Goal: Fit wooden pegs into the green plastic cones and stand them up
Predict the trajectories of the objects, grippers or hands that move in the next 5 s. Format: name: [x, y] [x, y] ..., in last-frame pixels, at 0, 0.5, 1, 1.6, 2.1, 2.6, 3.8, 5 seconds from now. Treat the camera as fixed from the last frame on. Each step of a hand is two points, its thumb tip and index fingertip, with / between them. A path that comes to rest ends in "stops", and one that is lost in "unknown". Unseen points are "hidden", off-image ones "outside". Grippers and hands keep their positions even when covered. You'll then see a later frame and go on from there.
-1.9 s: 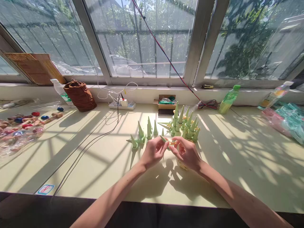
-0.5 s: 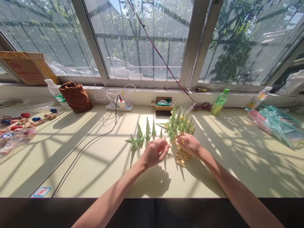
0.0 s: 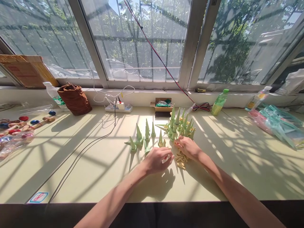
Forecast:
small wooden pegs: hidden [175, 144] [172, 142] [175, 137] [175, 138] [176, 138] [169, 144] [169, 144]
left hand: [171, 156]/[169, 161] [171, 156]/[170, 161] [169, 153]/[169, 155] [166, 145]/[165, 139] [168, 149]/[168, 149] [166, 142]/[164, 139] [167, 145]/[167, 141] [166, 146]/[167, 142]
right hand: [176, 144]/[175, 146] [176, 144]/[176, 148] [173, 143]/[173, 144] [176, 138]/[175, 140] [176, 139]/[175, 140] [176, 139]/[175, 141] [171, 145]/[169, 145] [170, 146]/[171, 144]

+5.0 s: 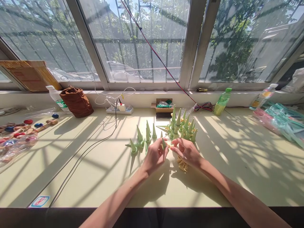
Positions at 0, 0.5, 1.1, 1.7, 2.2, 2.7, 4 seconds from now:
left hand: [167, 149]/[168, 143] [167, 151]/[170, 145] [167, 150]/[168, 144] [168, 148]/[168, 144] [167, 150]/[170, 146] [168, 148]/[169, 145] [170, 150]/[172, 149]
right hand: [172, 148]/[172, 146] [172, 148]/[175, 154] [173, 149]/[171, 149] [172, 149]/[172, 148] [173, 148]/[177, 156] [172, 149]/[173, 151] [174, 148]/[174, 149]

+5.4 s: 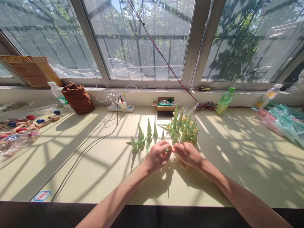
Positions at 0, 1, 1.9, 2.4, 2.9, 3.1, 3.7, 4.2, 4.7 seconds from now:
green plastic cone: [168, 149] [168, 144] [170, 146] [173, 142] [174, 141] [174, 140] stops
left hand: [170, 152]/[172, 154] [171, 150]/[173, 142] [173, 151]/[171, 150] [172, 151]/[170, 151] [173, 153]/[172, 156] [173, 153]/[172, 157] [176, 159]/[174, 162] [177, 164]/[174, 167] [176, 163]/[173, 166]
right hand: [174, 149]/[177, 154] [176, 144]/[179, 150] [172, 150]/[172, 150] [176, 142]/[177, 145] [176, 141]/[175, 141] [176, 141]/[175, 141] [184, 138]/[187, 144] [188, 146]/[187, 147] [186, 147]/[186, 148]

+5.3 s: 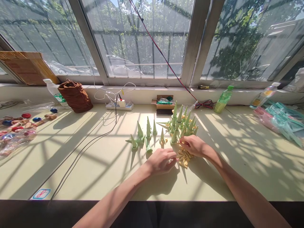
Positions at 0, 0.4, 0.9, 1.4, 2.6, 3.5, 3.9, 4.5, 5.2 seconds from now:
green plastic cone: [162, 137] [162, 137] [162, 137] [162, 137] [162, 137] [162, 137] [162, 137] [162, 137] [168, 135]
small wooden pegs: hidden [181, 144] [181, 143] [179, 143] [172, 144] [173, 143] [172, 144] stops
left hand: [175, 160]/[171, 163] [175, 160]/[172, 163] [175, 159]/[172, 163] [175, 159]/[172, 163] [136, 131]/[132, 127] [138, 138]/[136, 139] [139, 139]/[138, 141] [163, 140]/[157, 143] [166, 136]/[159, 139]
right hand: [182, 144]/[182, 146] [184, 145]/[183, 146] [181, 145]/[182, 145] [179, 144]/[181, 148] [173, 146]/[174, 146] [173, 145]/[172, 145] [173, 146]/[171, 147] stops

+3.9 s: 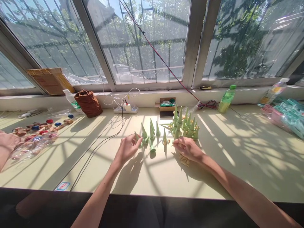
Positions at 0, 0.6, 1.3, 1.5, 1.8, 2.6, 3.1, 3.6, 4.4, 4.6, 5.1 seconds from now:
green plastic cone: [165, 138] [165, 137] [170, 135] [169, 135] [169, 135] hidden hidden hidden hidden hidden hidden
green plastic cone: [138, 139] hidden hidden hidden hidden hidden [167, 145] stops
left hand: [144, 139]/[142, 141] [166, 140]/[160, 143] [169, 136]/[162, 139] [167, 137]/[162, 142] [168, 145]/[165, 149] [170, 148]/[171, 148] [170, 146]/[171, 148] [169, 140]/[168, 142] stops
right hand: [175, 145]/[174, 146] [175, 146]/[173, 147] [174, 146]/[173, 148] [175, 145]/[173, 146] [176, 145]/[175, 146] [176, 144]/[176, 146] [176, 144]/[174, 144] [177, 142]/[175, 141] stops

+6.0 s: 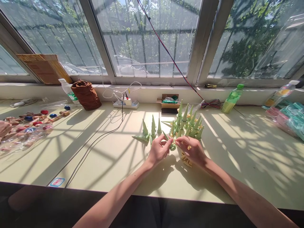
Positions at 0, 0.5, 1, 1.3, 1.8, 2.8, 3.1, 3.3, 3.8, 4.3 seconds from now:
left hand: [174, 139]/[172, 143] [175, 143]/[172, 145] [175, 146]/[173, 148] [175, 149]/[176, 144] [174, 146]/[174, 143] [174, 148]/[175, 146] [174, 148]/[175, 143] [174, 147]/[175, 142] [175, 146]/[174, 147] [175, 142]/[173, 141]
right hand: [178, 143]/[177, 144] [177, 144]/[177, 147] [178, 144]/[179, 150] [178, 142]/[180, 148] [177, 144]/[177, 142] [177, 145]/[179, 151] [178, 143]/[180, 150] [179, 141]/[183, 148] [180, 141]/[186, 148] [178, 144]/[176, 140]

